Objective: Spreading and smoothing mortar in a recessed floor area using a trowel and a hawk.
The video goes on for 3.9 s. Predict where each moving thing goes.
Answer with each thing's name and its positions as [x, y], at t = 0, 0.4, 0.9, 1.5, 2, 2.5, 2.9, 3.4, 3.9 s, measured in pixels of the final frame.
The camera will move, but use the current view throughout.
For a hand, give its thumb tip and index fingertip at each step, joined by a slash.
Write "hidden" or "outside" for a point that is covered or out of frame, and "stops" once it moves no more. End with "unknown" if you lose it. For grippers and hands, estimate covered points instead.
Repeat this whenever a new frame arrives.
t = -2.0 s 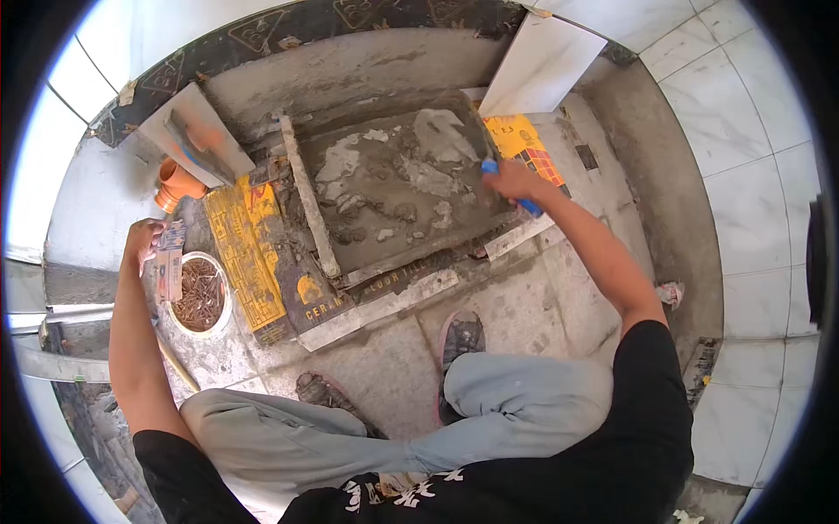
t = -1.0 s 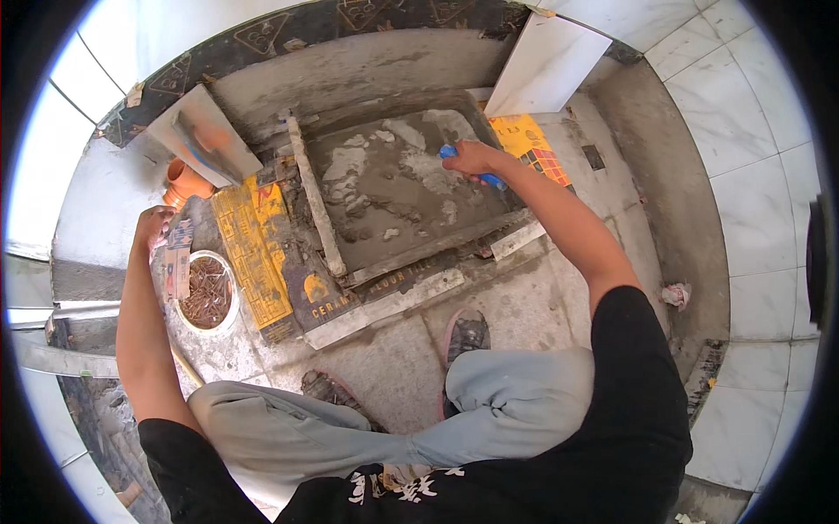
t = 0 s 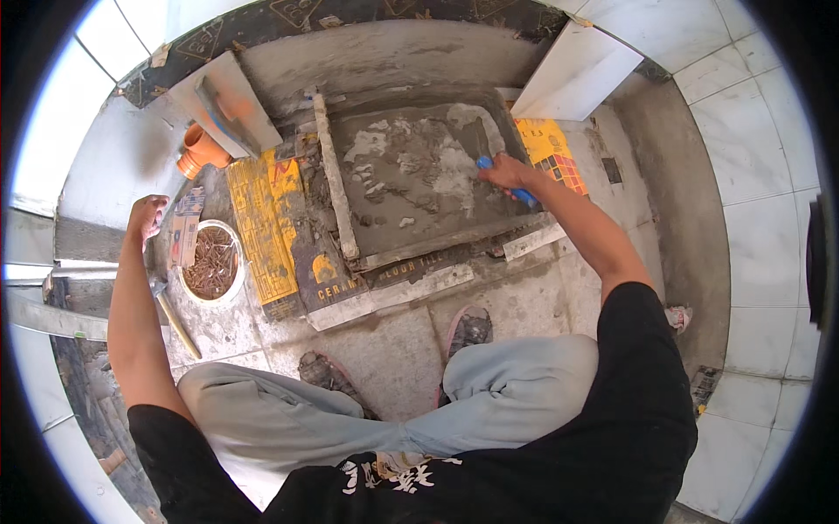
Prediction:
blue-handled trowel: [482, 160] [501, 172] [492, 146] [486, 153] [464, 174] [449, 188] [422, 198] [427, 212] [467, 190]
left hand: [162, 203]/[167, 199] [170, 189]/[176, 187] [157, 208]/[161, 205] [168, 189]/[174, 187] [157, 203]/[161, 202] [168, 200]/[173, 198] [161, 197]/[165, 194] [173, 186]/[178, 184] [159, 202]/[164, 199]
right hand: [481, 174]/[497, 185] [508, 181]/[521, 176] [485, 163]/[489, 168] [482, 167]/[494, 182] [466, 192]/[483, 194] [447, 197]/[462, 192] [424, 204]/[444, 205] [432, 224]/[449, 219] [468, 203]/[485, 194]

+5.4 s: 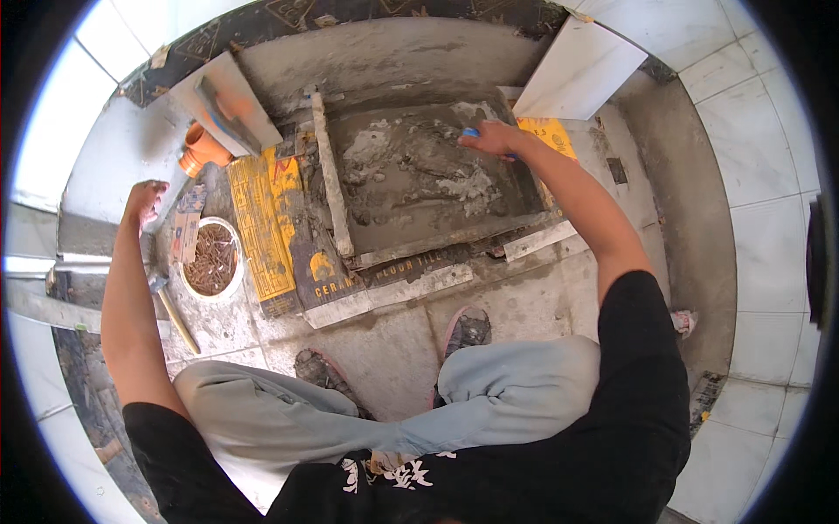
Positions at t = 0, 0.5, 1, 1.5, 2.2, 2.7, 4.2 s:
blue-handled trowel: [461, 132] [484, 163] [426, 126] [475, 143] [511, 175] [516, 200] [485, 186]
left hand: [161, 187]/[166, 186] [178, 179]/[183, 179] [174, 180]/[177, 180] [169, 191]/[172, 190] [166, 189]/[171, 187] [170, 185]/[175, 185] [171, 177]/[174, 177]
right hand: [461, 143]/[491, 151] [495, 177]/[509, 168] [445, 137]/[454, 134] [496, 154]/[499, 147] [518, 186]/[529, 180] [510, 209]/[526, 229] [479, 196]/[498, 195]

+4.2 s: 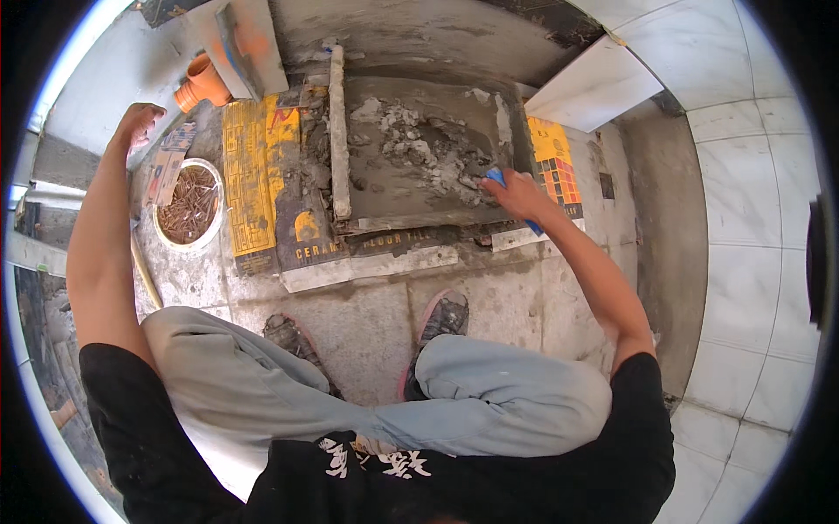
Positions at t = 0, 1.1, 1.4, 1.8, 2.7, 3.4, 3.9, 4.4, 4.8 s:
blue-handled trowel: [488, 173] [417, 170] [445, 160] [465, 175] [445, 142] [391, 138] [416, 169] [416, 156] [416, 112]
left hand: [161, 113]/[163, 113] [162, 111]/[165, 110] [149, 126]/[152, 128] [136, 131]/[141, 132] [151, 127]/[155, 129] [155, 131]/[159, 132] [154, 128]/[157, 129] [151, 123]/[155, 125] [148, 124]/[152, 126]
right hand: [481, 180]/[498, 183] [418, 187]/[437, 175] [438, 174]/[461, 188] [468, 189]/[486, 185] [456, 164]/[466, 167] [412, 173]/[406, 166] [438, 190]/[447, 191] [443, 158]/[433, 146] [433, 113]/[427, 102]

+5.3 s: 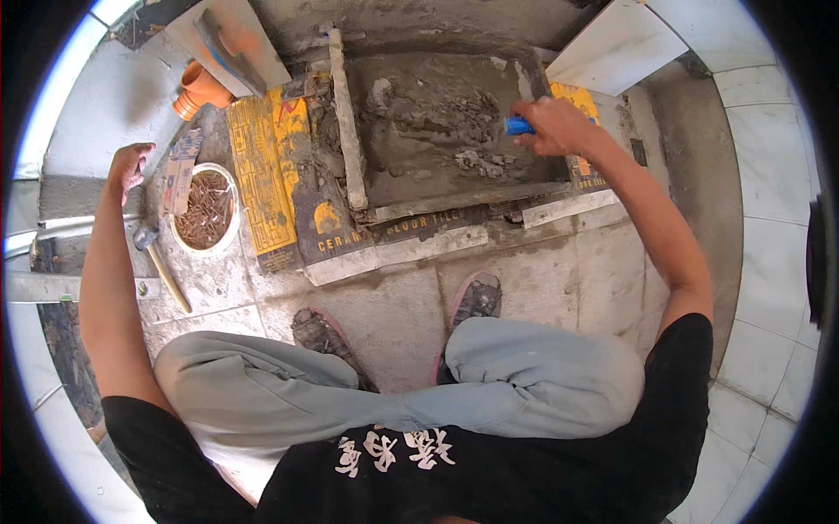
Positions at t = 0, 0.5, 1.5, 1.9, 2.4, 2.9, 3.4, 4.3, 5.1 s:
blue-handled trowel: [509, 126] [473, 150] [523, 141] [459, 128] [484, 145] [512, 151] [486, 143] [520, 154] [428, 137]
left hand: [148, 145]/[151, 147] [161, 126]/[166, 126] [150, 134]/[152, 134] [154, 125]/[159, 125] [153, 131]/[156, 131] [139, 147]/[143, 148] [152, 127]/[155, 127] [153, 144]/[155, 143] [157, 148]/[161, 147]
right hand: [523, 140]/[526, 120] [479, 165]/[484, 147] [524, 150]/[536, 140] [462, 141]/[475, 125] [488, 157]/[501, 147] [520, 159]/[527, 143] [490, 148]/[507, 142] [517, 157]/[535, 175] [429, 149]/[446, 154]

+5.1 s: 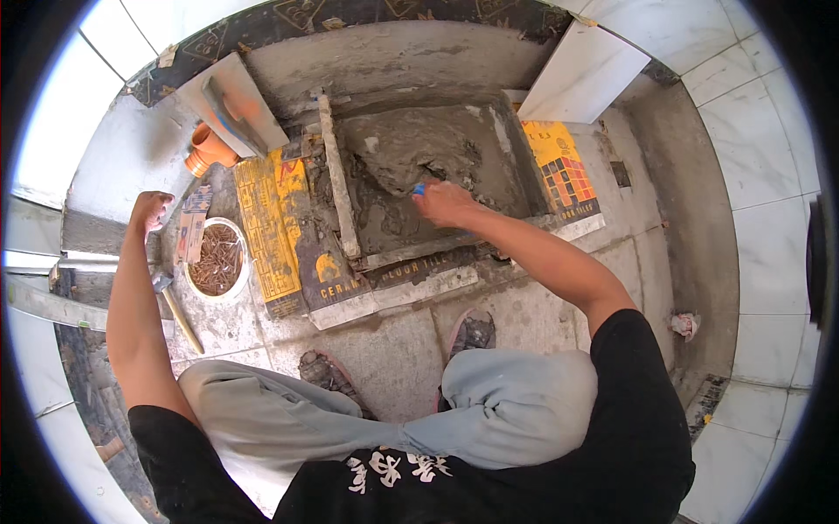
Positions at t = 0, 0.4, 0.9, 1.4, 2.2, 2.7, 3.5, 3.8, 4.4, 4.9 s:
blue-handled trowel: [414, 189] [453, 208] [393, 176] [422, 174] [455, 210] [462, 187] [521, 160] [501, 151] [469, 181] [463, 195]
left hand: [169, 197]/[172, 197] [158, 192]/[162, 190] [176, 182]/[180, 181] [178, 177]/[181, 177] [160, 188]/[163, 187] [173, 184]/[176, 184] [182, 190]/[186, 191] [180, 192]/[183, 193] [222, 152]/[218, 159] [225, 110]/[240, 117]
right hand: [415, 200]/[431, 203] [446, 213]/[462, 232] [382, 180]/[399, 203] [420, 183]/[435, 204] [465, 218]/[476, 202] [461, 191]/[478, 198] [521, 180]/[531, 180] [512, 176]/[513, 174] [493, 199]/[500, 185] [477, 204]/[482, 193]

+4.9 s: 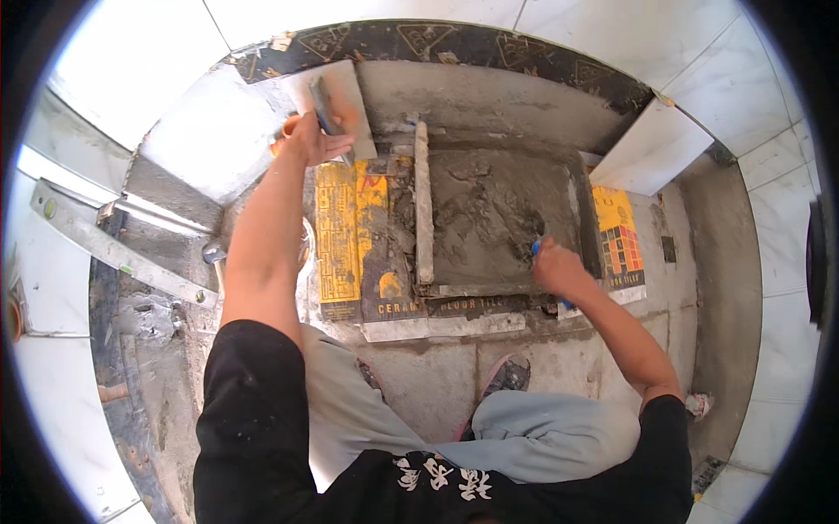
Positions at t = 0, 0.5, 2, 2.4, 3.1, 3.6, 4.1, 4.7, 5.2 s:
blue-handled trowel: [536, 248] [557, 256] [533, 274] [560, 328] [542, 297] [573, 301] [535, 259] [562, 290] [577, 266]
rectangular plastering hawk: [330, 111] [313, 158] [481, 164] [467, 150] [475, 164] [461, 140] [459, 147] [475, 176] [496, 205]
left hand: [333, 108]/[345, 119] [251, 160]/[266, 147] [499, 163]/[502, 163] [483, 145]/[488, 148] [481, 149]/[497, 149] [468, 133]/[475, 128] [483, 149]/[485, 140] [478, 142]/[487, 140] [510, 189]/[514, 193]
right hand: [547, 259]/[554, 250] [535, 262]/[540, 267] [517, 294]/[538, 286] [545, 343]/[558, 329] [558, 305]/[549, 334] [568, 316]/[575, 313] [527, 274]/[541, 277] [556, 307]/[570, 293] [564, 287]/[581, 278]

